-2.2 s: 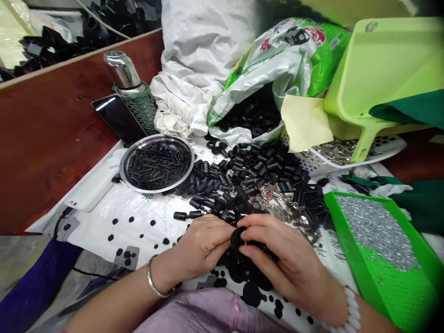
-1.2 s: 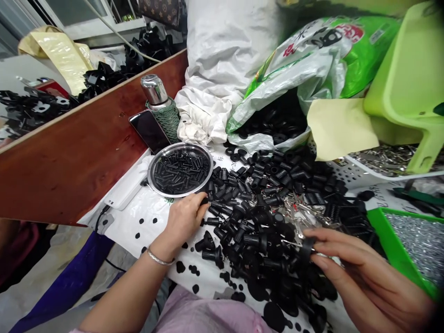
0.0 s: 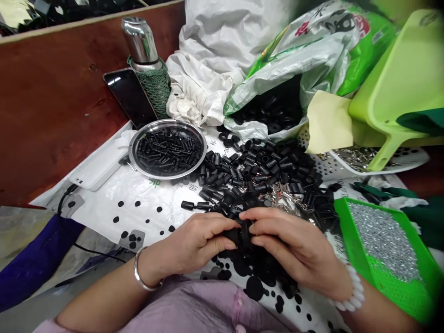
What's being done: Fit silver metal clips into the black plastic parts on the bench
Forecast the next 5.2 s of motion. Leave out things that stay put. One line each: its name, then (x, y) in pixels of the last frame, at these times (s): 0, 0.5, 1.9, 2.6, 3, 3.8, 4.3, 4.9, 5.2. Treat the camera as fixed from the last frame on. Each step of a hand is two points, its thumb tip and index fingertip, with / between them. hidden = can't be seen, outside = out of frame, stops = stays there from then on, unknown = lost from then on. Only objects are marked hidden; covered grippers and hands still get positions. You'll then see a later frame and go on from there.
black plastic disc with metal clip: (246, 235) (245, 239) (241, 221) (260, 251) (264, 267) (247, 277) (250, 272) (250, 264) (251, 260)
black plastic cylindrical stem: (232, 235) (233, 242) (223, 224) hidden hidden hidden hidden hidden hidden
left hand: (235, 241)/(244, 231) (237, 253)/(238, 255) (236, 236)/(249, 222) (257, 312)/(260, 216) (271, 300)/(294, 256) (241, 276)/(278, 265) (241, 274)/(266, 260) (245, 269)/(269, 254) (254, 291)/(274, 248)
right hand: (259, 238)/(249, 235) (254, 254)/(238, 229) (259, 246)/(256, 215) (249, 261)/(243, 247) (258, 269)/(246, 268) (249, 274)/(235, 268) (250, 275)/(239, 260) (249, 274)/(241, 253) (253, 269)/(243, 254)

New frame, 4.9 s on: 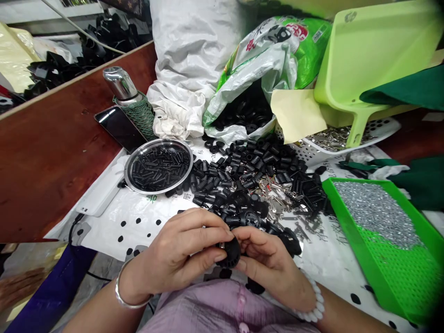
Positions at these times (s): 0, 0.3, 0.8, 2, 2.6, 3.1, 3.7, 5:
black plastic disc with metal clip: (230, 252) (229, 248) (231, 259) (232, 252) (231, 247) (233, 228) (230, 229) (224, 222)
black plastic cylindrical stem: hidden hidden hidden hidden hidden (243, 232) (242, 231) (236, 224)
left hand: (222, 255)/(237, 238) (229, 271)/(239, 232) (221, 261)/(242, 240) (222, 251)/(236, 240) (221, 247)/(229, 240) (221, 225)/(231, 216) (221, 230)/(232, 220) (216, 231)/(225, 211)
right hand: (233, 262)/(227, 245) (236, 256)/(228, 246) (236, 257)/(223, 269) (242, 258)/(233, 237) (236, 260)/(230, 244) (246, 242)/(241, 229) (245, 236)/(235, 221) (238, 231)/(234, 222)

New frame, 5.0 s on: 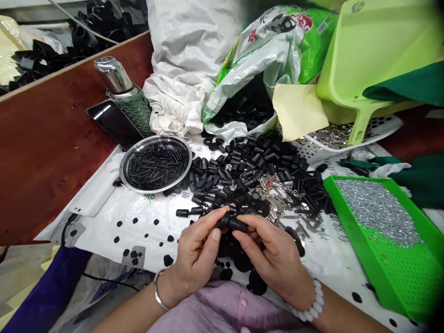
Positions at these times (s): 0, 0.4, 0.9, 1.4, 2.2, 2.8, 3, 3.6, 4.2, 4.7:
black plastic disc with metal clip: (225, 222) (231, 235) (233, 250) (225, 267) (233, 253) (228, 231) (228, 227) (229, 225) (229, 226) (233, 231)
black plastic cylindrical stem: (238, 225) (243, 237) hidden hidden hidden (239, 235) (240, 231) stops
left hand: (218, 232)/(227, 211) (226, 253)/(241, 241) (234, 272)/(237, 226) (218, 284)/(245, 250) (224, 255)/(246, 233) (220, 225)/(230, 213) (221, 221)/(230, 210) (224, 214)/(234, 209) (223, 216)/(233, 209) (223, 221)/(235, 217)
right hand: (240, 232)/(236, 222) (243, 241)/(234, 228) (244, 247)/(232, 233) (231, 258)/(220, 258) (237, 250)/(222, 245) (237, 242)/(233, 231) (239, 236)/(230, 223) (239, 233)/(232, 237) (240, 230)/(238, 244) (237, 233)/(242, 255)

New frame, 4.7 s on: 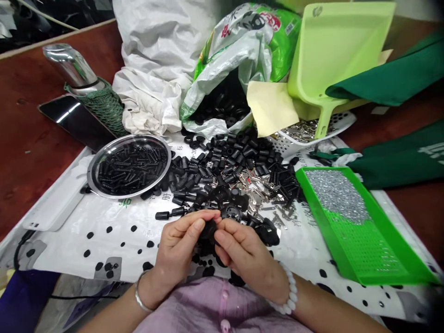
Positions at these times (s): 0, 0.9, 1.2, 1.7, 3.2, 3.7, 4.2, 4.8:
black plastic disc: hidden hidden hidden hidden (201, 139) (231, 191) (237, 206) (245, 208)
silver metal clip: hidden hidden hidden hidden (267, 176) (271, 190) (252, 210) hidden
left hand: (200, 221)/(212, 216) (202, 235)/(213, 206) (198, 242)/(213, 215) (194, 233)/(209, 213) (199, 143)/(195, 139) (236, 197)/(235, 180) (241, 214)/(244, 194) (248, 222)/(249, 202)
right hand: (214, 231)/(219, 252) (221, 229)/(208, 216) (214, 235)/(204, 233) (212, 233)/(214, 250) (274, 180)/(269, 179) (279, 194)/(277, 188) (266, 217)/(258, 212) (257, 218)/(247, 216)

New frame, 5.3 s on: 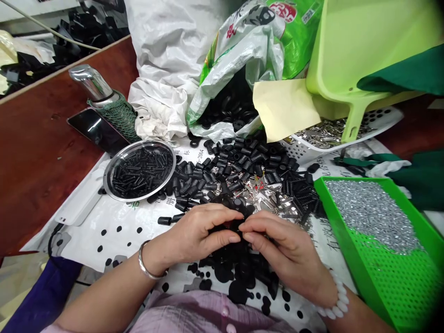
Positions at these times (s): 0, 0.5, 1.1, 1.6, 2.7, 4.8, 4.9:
black plastic disc: (236, 227) (237, 229) (248, 228) (250, 231) (249, 230) hidden (260, 222)
silver metal clip: hidden (244, 228) (241, 227) hidden hidden hidden (267, 219)
left hand: (239, 240)/(247, 218) (227, 226)/(244, 210) (231, 226)/(239, 209) (238, 233)/(246, 234) (235, 232)/(239, 236) (159, 224)/(167, 213) (159, 224)/(166, 212)
right hand: (249, 233)/(240, 233) (241, 239)/(240, 220) (250, 236)/(241, 213) (248, 241)/(240, 216) (249, 242)/(245, 218) unknown

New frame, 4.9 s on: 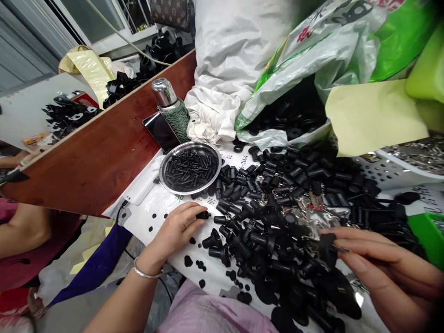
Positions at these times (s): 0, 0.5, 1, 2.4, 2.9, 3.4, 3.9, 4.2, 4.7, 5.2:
black plastic disc: (328, 250) (301, 283) (301, 276) (276, 255) (281, 259) (280, 255) (283, 259) (283, 265) (254, 268) hidden
silver metal clip: (339, 249) (319, 290) (320, 284) hidden hidden (290, 254) hidden hidden hidden hidden
black plastic cylindrical stem: (202, 215) (271, 256) (286, 265) (257, 251) (261, 254) (260, 249) (264, 252) (267, 260) hidden hidden
left hand: (205, 220)/(211, 210) (264, 261)/(285, 249) (285, 265)/(285, 256) (263, 253)/(264, 246) (266, 256)/(268, 247) (268, 253)/(271, 247) (270, 256)/(275, 249) (270, 263)/(279, 258) (238, 251)/(256, 230) (202, 215)/(203, 206)
right hand: (339, 255)/(335, 250) (325, 294)/(313, 286) (325, 291)/(315, 282) (284, 272)/(272, 240) (283, 266)/(274, 242) (280, 276)/(275, 234) (291, 272)/(284, 224) (286, 273)/(273, 251) (261, 286)/(253, 246) (349, 239)/(345, 239)

